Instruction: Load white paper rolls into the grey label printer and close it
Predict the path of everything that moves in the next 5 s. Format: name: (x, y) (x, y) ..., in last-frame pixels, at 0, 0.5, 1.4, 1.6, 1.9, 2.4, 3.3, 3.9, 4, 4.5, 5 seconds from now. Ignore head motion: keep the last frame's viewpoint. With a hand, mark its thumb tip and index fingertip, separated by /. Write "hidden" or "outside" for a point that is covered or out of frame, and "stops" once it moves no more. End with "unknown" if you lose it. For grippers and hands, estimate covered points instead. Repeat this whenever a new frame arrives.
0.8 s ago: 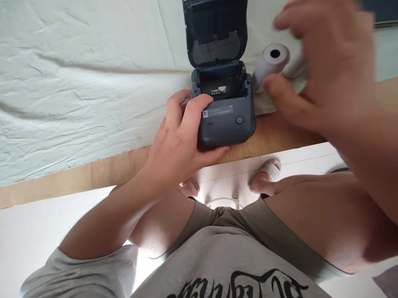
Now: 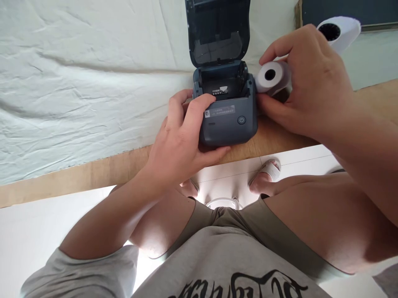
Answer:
thick white paper roll with small core: (273, 80) (276, 74) (240, 62) (225, 73) (228, 62) (223, 77) (225, 98) (224, 100) hidden hidden hidden
left hand: (218, 149)/(212, 100) (218, 149)/(212, 99) (219, 147)/(205, 79) (220, 148)/(208, 79) (221, 149)/(203, 74) (220, 150)/(200, 79) (215, 147)/(225, 110) (217, 147)/(225, 114) (216, 145)/(226, 114) (216, 147)/(211, 88) (221, 146)/(207, 96)
right hand: (262, 93)/(255, 65) (253, 95)/(269, 37) (248, 58)/(210, 38) (232, 71)/(201, 56) (232, 55)/(227, 55) (221, 75)/(236, 71) (245, 57)/(238, 49) unknown

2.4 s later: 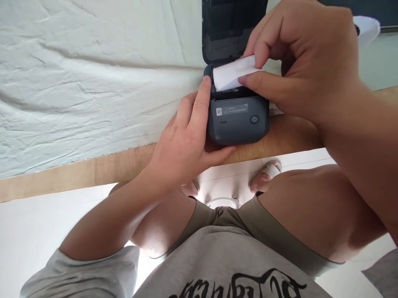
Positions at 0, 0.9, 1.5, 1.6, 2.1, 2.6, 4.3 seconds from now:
thick white paper roll with small core: (237, 74) (237, 96) (236, 98) hidden hidden hidden (342, 55)
left hand: (227, 149)/(212, 75) (222, 146)/(235, 109) (224, 146)/(235, 113) (224, 144)/(236, 112) (224, 146)/(222, 85) (229, 145)/(216, 94) (228, 127)/(217, 91)
right hand: (236, 71)/(249, 69) (265, 52)/(255, 45) unknown

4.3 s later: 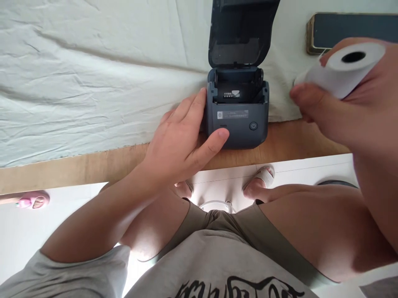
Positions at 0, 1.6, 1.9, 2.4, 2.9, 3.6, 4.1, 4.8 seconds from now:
thick white paper roll with small core: (339, 70) (276, 113) stops
thin white paper roll with wide black core: hidden hidden (243, 70) (244, 73) (245, 47) (241, 99) hidden hidden
left hand: (227, 131)/(219, 95) (222, 128)/(215, 89) (225, 129)/(213, 92) (226, 130)/(212, 92) (223, 128)/(216, 92) (229, 135)/(231, 105) (232, 140)/(228, 113) (234, 146)/(215, 86)

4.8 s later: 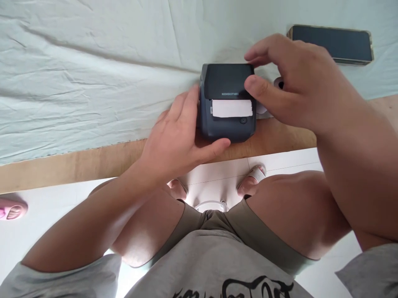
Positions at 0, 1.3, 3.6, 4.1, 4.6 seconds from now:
thick white paper roll with small core: (272, 94) (272, 94) (264, 131) (293, 104) (276, 108)
left hand: (226, 140)/(207, 86) (220, 136)/(203, 92) (222, 139)/(205, 99) (220, 140)/(199, 96) (221, 140)/(201, 97)
right hand: (237, 86)/(236, 61) (239, 90)/(248, 59) (270, 132)/(250, 126) (280, 116)/(275, 82) (265, 122)/(259, 97)

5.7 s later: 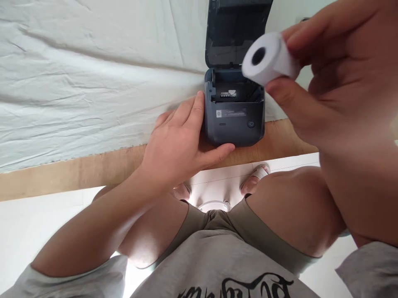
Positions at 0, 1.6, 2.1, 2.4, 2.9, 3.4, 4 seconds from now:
left hand: (225, 143)/(202, 95) (221, 143)/(230, 118) (223, 145)/(221, 93) (227, 146)/(206, 86) (223, 149)/(206, 89) (226, 144)/(211, 91) (227, 138)/(206, 91)

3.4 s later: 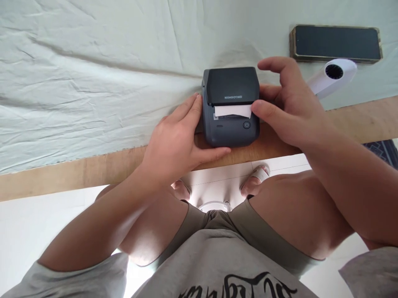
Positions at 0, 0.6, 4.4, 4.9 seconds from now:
thin white paper roll with wide black core: (329, 79) hidden (309, 53) hidden
left hand: (223, 145)/(209, 95) (224, 139)/(204, 95) (225, 139)/(207, 99) (224, 140)/(212, 103)
right hand: (246, 104)/(250, 72) (251, 56)/(256, 55) (279, 78)/(291, 39) unknown

